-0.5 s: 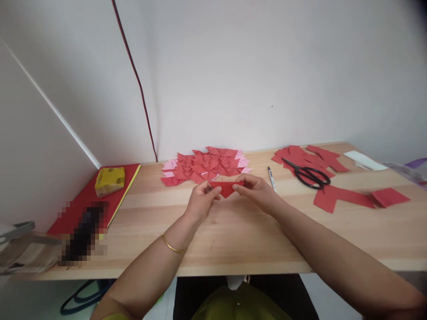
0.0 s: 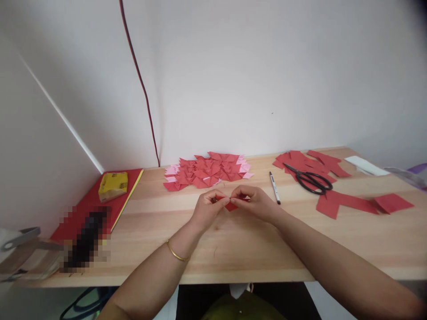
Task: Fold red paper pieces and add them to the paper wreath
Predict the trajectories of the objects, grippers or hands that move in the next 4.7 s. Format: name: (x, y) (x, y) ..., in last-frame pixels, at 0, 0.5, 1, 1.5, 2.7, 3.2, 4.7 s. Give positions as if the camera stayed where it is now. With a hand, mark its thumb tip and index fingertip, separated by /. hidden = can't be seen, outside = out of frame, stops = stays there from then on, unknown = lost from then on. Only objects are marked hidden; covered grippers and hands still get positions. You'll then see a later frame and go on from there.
folded red paper triangle: (230, 204) (228, 203) (228, 194) (226, 192) (228, 195) stops
left hand: (229, 199)/(227, 201) (222, 192)/(221, 198) (223, 192)/(227, 196) (229, 199)/(229, 196) (220, 189)/(220, 192) (215, 184)/(220, 190) (220, 190)/(219, 193)
right hand: (232, 199)/(234, 202) (237, 198)/(240, 203) (240, 193)/(243, 199) (232, 197)/(230, 201) (238, 190)/(241, 196) (241, 187)/(242, 194) (241, 192)/(241, 194)

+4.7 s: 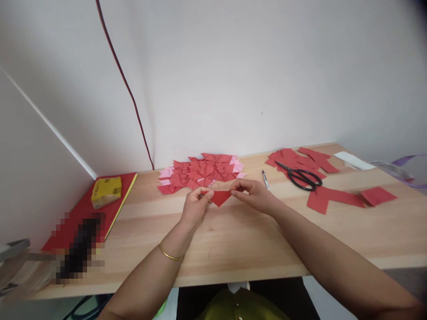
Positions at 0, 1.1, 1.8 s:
left hand: (213, 192)/(213, 195) (222, 198)/(220, 199) (223, 200)/(221, 198)

